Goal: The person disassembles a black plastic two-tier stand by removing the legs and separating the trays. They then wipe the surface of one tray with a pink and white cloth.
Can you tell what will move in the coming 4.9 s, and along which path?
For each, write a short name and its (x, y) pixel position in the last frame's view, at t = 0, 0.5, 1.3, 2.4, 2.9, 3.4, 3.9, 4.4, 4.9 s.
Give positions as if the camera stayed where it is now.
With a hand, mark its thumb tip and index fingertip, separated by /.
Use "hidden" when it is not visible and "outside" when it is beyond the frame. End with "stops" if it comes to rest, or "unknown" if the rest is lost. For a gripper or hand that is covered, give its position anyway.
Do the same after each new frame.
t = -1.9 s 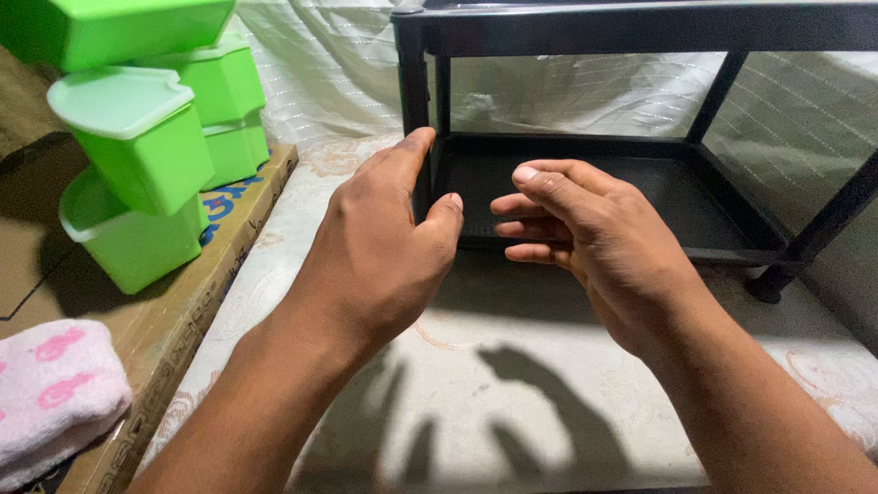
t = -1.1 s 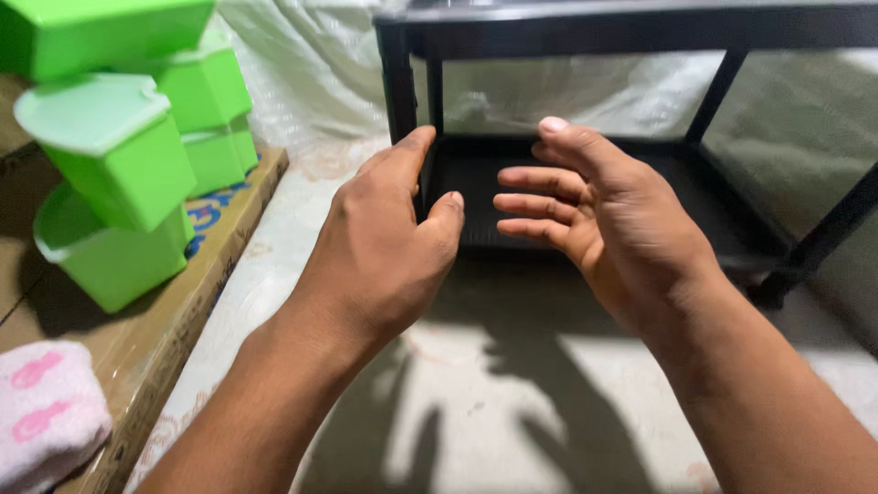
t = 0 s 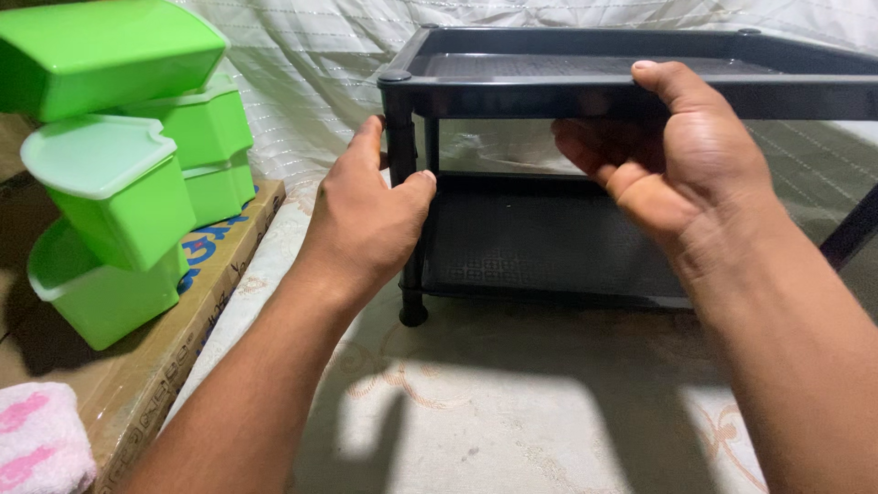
black plastic tray with capped corners: (617, 69) (629, 57) (642, 50) (600, 18) (447, 114) (401, 206) (185, 211) (93, 218) (274, 201)
black plastic leg tube: (403, 165) (416, 192) (422, 180) (484, 243) stops
left hand: (424, 176)/(365, 119) (437, 144)/(418, 148) (437, 144)/(434, 145) (277, 73)/(362, 106) (215, 173)/(250, 170) (171, 336)/(219, 323) outside outside (237, 244)/(217, 263)
right hand: (642, 74)/(622, 86) (674, 45)/(650, 53) (677, 56)/(672, 57) (688, 35)/(643, 47) (521, 207)/(522, 221) (524, 317)/(550, 320) (530, 199)/(471, 225) (519, 289)/(510, 306) (562, 275)/(547, 305)

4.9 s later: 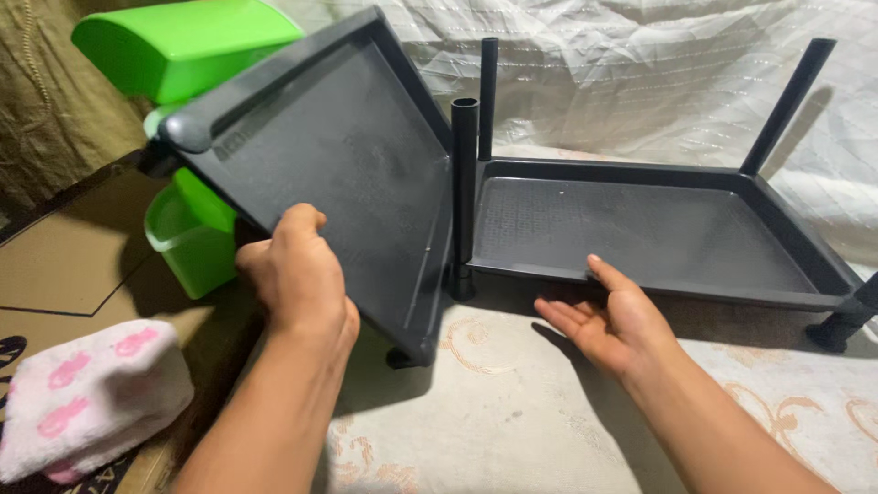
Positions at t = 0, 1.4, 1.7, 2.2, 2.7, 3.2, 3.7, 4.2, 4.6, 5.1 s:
black plastic tray with capped corners: (343, 178) (359, 224) (373, 231) (374, 240) stops
black plastic tray with corner holes and feet: (638, 231) (655, 249) (656, 247) (651, 250) (652, 231) (626, 231) (606, 230) (603, 231) (602, 235) (611, 239)
black plastic leg tube: (464, 182) (464, 182) (464, 182) (464, 182) (464, 182) (523, 223) (528, 218) (536, 226) (533, 226) (513, 221)
left hand: (314, 209)/(294, 228) (308, 248)/(308, 254) (318, 267)/(331, 274) (289, 302)/(302, 339) (499, 255)/(488, 233) (538, 271)/(530, 274) (532, 275)/(529, 273) (533, 278)/(537, 261) (533, 281)/(532, 269) (523, 290)/(517, 280)
right hand: (593, 263)/(578, 294) (651, 295)/(644, 305) (662, 288)/(652, 296) (642, 295)/(629, 310) (544, 298)/(546, 348) (537, 287)/(554, 304) (529, 295)/(536, 299) (533, 311)/(535, 300) (531, 315)/(532, 308) (525, 324)/(524, 314)

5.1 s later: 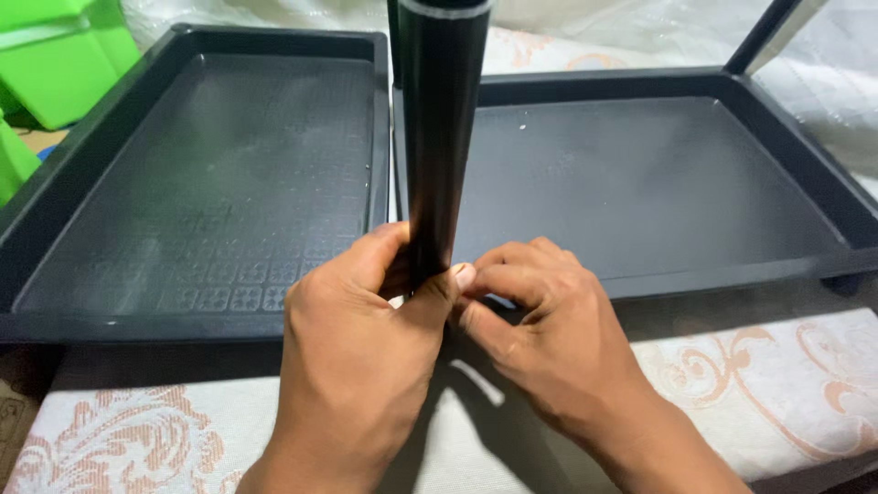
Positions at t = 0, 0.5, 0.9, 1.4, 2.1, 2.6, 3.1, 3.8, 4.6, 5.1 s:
black plastic tray with corner holes and feet: (610, 185) (631, 191) (650, 190) (650, 200) (652, 209) (622, 197) (619, 158) (485, 176) (467, 185) (444, 187)
black plastic leg tube: (439, 144) (437, 144) (448, 135) (419, 93) (473, 224) (467, 254) (408, 133) (58, 157) (207, 161) (606, 268)
black plastic leg tube: hidden hidden hidden hidden outside outside outside (874, 174) outside outside
left hand: (464, 267)/(453, 246) (476, 260)/(427, 267) (468, 280)/(458, 276) (472, 215)/(426, 229) (428, 286)/(416, 295) (479, 307)/(437, 306) (434, 221)/(423, 231) (199, 233)/(166, 233) (234, 222)/(197, 173) (508, 320)/(526, 309)
right hand: (467, 307)/(463, 288) (463, 307)/(482, 322) (465, 315)/(461, 314) (454, 304)/(450, 302) (868, 218)/outside (853, 227)/(842, 241) (841, 243)/(842, 247) (729, 262)/(805, 245) (736, 237)/(753, 212) (738, 199)/(740, 227)

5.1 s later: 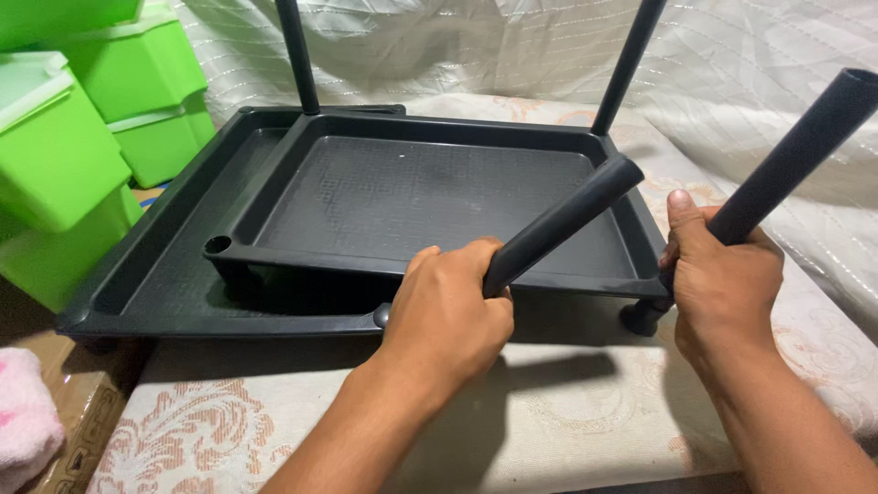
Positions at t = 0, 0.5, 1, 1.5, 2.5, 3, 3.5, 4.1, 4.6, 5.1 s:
black plastic tray with corner holes and feet: (439, 199) (446, 199) (443, 198) (418, 189) (432, 193) (433, 188) (433, 189) (433, 203) stops
black plastic leg tube: (542, 236) (546, 245) (545, 242) (489, 178) (548, 208) (537, 201) (533, 203) (508, 192) (481, 182) (446, 210)
black plastic leg tube: (775, 176) (775, 178) (791, 142) (534, 185) (575, 215) (561, 210) (561, 208) (541, 197) (511, 167) (477, 193)
black plastic leg tube: (628, 66) (628, 66) (628, 66) (628, 66) (628, 66) (610, 66) (621, 74) (668, 44) (601, 157) (510, 237)
left hand: (492, 297)/(508, 290) (508, 294)/(516, 308) (507, 288)/(514, 301) (544, 180)/(549, 194) (509, 261)/(501, 257) (501, 265)/(501, 264) (501, 266)/(498, 265) (520, 242)/(501, 243) (529, 214)/(520, 224) (511, 227)/(502, 241)
right hand: (674, 198)/(679, 221) (663, 206)/(676, 229) (699, 159)/(706, 170) (526, 225)/(519, 182) (623, 113)/(645, 108) (608, 92)/(621, 97) (614, 97)/(627, 96) (661, 42)/(653, 47) (571, 163)/(544, 191) (500, 245)/(478, 293)

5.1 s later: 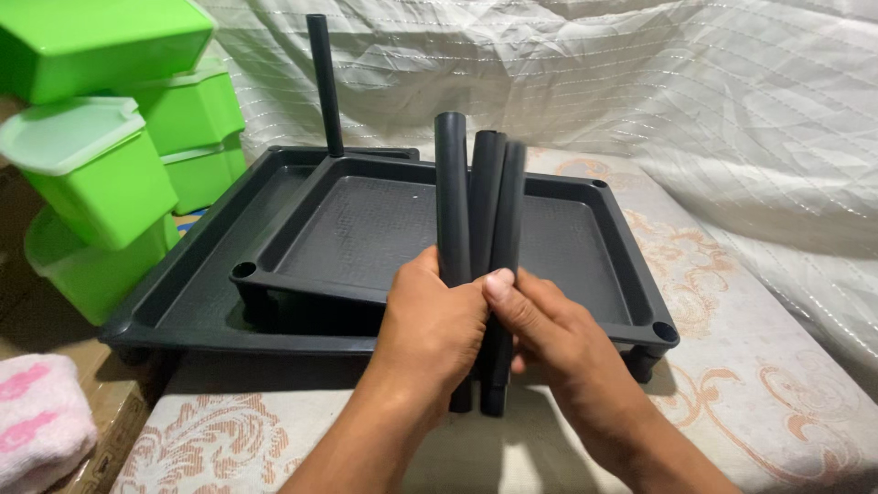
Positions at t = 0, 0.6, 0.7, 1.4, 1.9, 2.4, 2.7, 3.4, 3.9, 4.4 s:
black plastic tray with corner holes and feet: (432, 244) (432, 244) (432, 244) (539, 233) (534, 235) (523, 233) (512, 228) (507, 252) (519, 251) (527, 272)
black plastic leg tube: (454, 247) (421, 261) (428, 255) (397, 309) (400, 356) (381, 388) (343, 369) (339, 345) stops
black plastic leg tube: (481, 233) (457, 241) (464, 236) (432, 324) (458, 363) (398, 377) (405, 372) (452, 384) stops
black plastic leg tube: (503, 272) (467, 297) (467, 298) (436, 331) (411, 354) (393, 370) (385, 377) (355, 366) stops
left hand: (509, 264)/(502, 276) (475, 275)/(470, 279) (480, 280)/(474, 282) (391, 378)/(398, 354) (352, 407)/(379, 344) (340, 443)/(356, 365) (292, 446)/(294, 363) (278, 406)/(231, 385) (257, 353)/(216, 394) (345, 158)/(336, 154)
right hand: (500, 279)/(480, 323) (552, 327)/(518, 369) (550, 309)/(521, 330) (663, 275)/(650, 285) (585, 275)/(573, 278) (576, 277)/(569, 267) (578, 277)/(570, 266) (601, 289)/(605, 277) (617, 286)/(617, 269) (609, 302)/(601, 294)

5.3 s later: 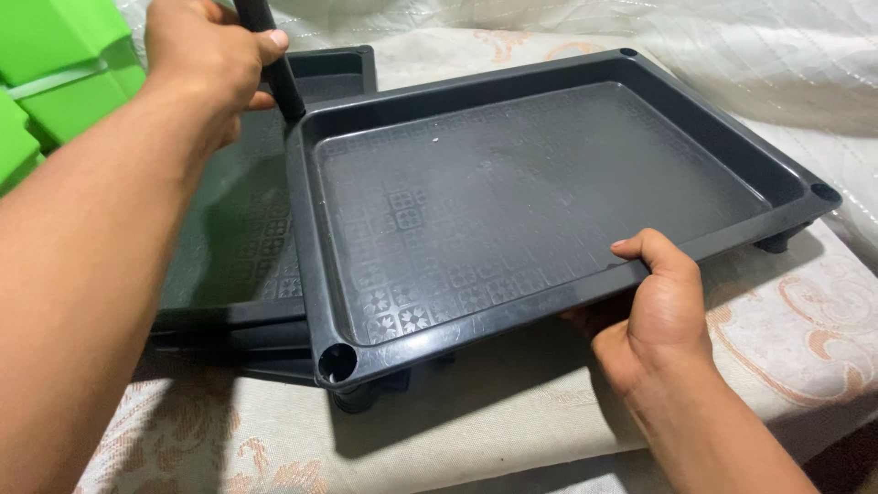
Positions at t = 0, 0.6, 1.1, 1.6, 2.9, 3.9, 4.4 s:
black plastic tray with corner holes and feet: (521, 199) (528, 188) (539, 176) (591, 100) (595, 130) stops
black plastic leg tube: (428, 350) (428, 350) (428, 350) (428, 350) (383, 349) hidden hidden
black plastic leg tube: (272, 55) (214, 68) (122, 169) (176, 213) (279, 294) (315, 384) (293, 402)
left hand: (282, 34)/(268, 25) outside/(185, 17) (197, 133)/(199, 173) (249, 192)/(256, 221) (331, 324)/(331, 320) (321, 424)/(305, 353) (275, 406)/(298, 329)
right hand: (619, 237)/(605, 239) (611, 228)/(598, 221) (652, 208)/(641, 195) (629, 145)/(626, 149) (360, 371)/(412, 344) (429, 325)/(417, 323) (382, 404)/(398, 334)

